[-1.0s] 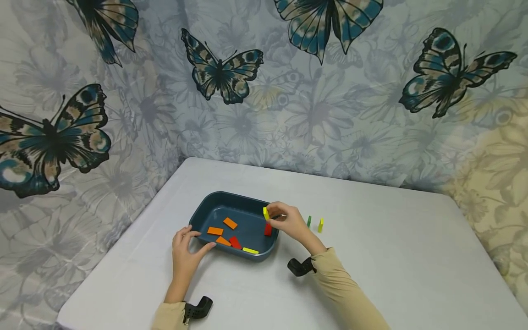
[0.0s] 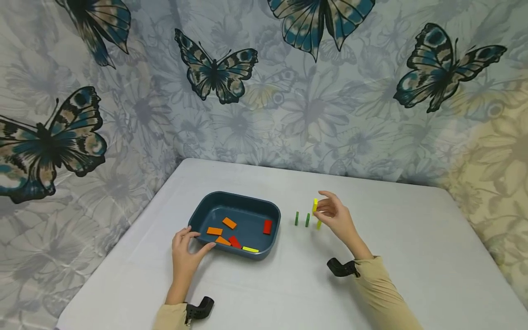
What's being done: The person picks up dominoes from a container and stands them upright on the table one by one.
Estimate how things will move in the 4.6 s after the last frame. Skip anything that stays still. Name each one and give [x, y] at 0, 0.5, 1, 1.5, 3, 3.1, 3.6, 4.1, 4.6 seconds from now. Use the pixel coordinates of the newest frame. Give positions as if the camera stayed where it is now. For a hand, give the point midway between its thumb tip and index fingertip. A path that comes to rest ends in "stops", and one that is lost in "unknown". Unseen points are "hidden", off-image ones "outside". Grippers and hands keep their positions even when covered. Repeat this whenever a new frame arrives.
yellow domino: [315, 206] [333, 206] [335, 213] [333, 222] stops
right hand: [323, 204] [340, 206] [343, 214] [340, 223] [338, 223] [338, 222] [330, 207] [291, 217] [257, 237]

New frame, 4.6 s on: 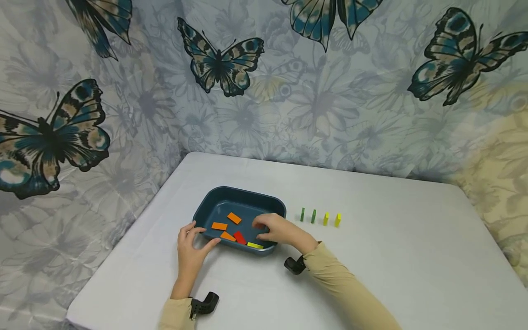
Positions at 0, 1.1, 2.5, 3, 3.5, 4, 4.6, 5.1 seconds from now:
yellow domino: [255, 246] [255, 243] [278, 222] [316, 212] [347, 207] [350, 219] stops
right hand: [262, 234] [264, 244] [285, 222] [321, 212] [354, 208] [359, 220] stops

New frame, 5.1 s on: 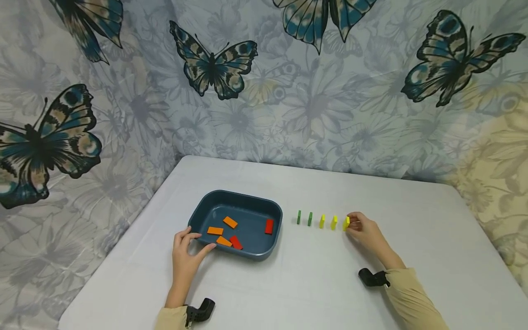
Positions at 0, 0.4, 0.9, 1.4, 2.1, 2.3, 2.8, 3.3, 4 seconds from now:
right hand: [355, 224] [357, 210] [334, 199] [293, 206] [262, 217] [255, 220] [243, 236] [240, 242] [241, 242]

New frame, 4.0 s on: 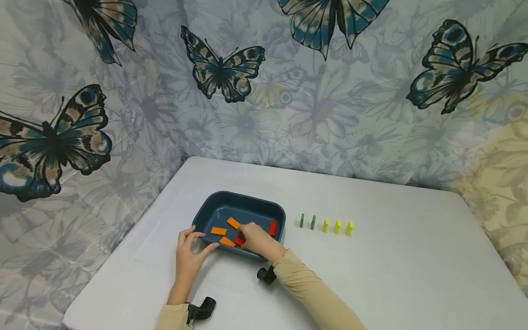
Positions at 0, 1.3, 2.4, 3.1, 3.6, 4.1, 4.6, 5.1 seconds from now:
red domino: [239, 241] [265, 225] [300, 238] stops
right hand: [245, 243] [271, 227] [308, 240] [307, 240] [306, 239] [305, 239] [304, 233] [293, 218]

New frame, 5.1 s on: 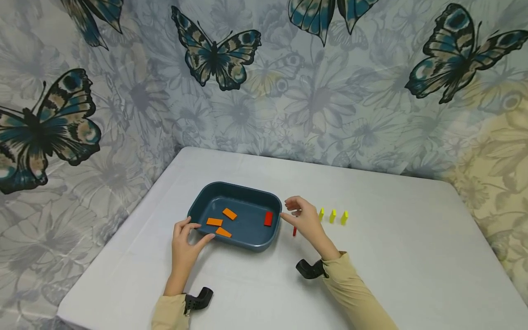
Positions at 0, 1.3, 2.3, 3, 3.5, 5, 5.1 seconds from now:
red domino: [268, 219] hidden [253, 220] [246, 217] [252, 212] [305, 223] [307, 224]
right hand: [290, 210] [271, 216] [262, 225] [255, 220] [261, 215] [313, 227] [314, 228]

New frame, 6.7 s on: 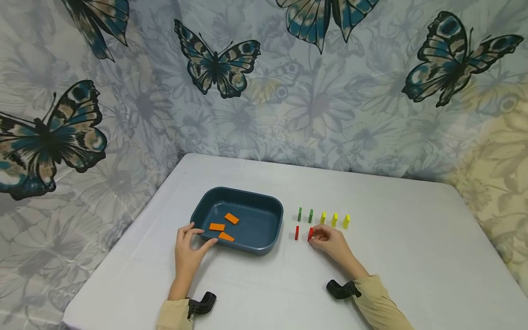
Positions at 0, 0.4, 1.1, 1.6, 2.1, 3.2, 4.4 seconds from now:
right hand: [318, 238] [319, 235] [289, 202] [246, 203] [230, 221] [232, 237] [233, 229]

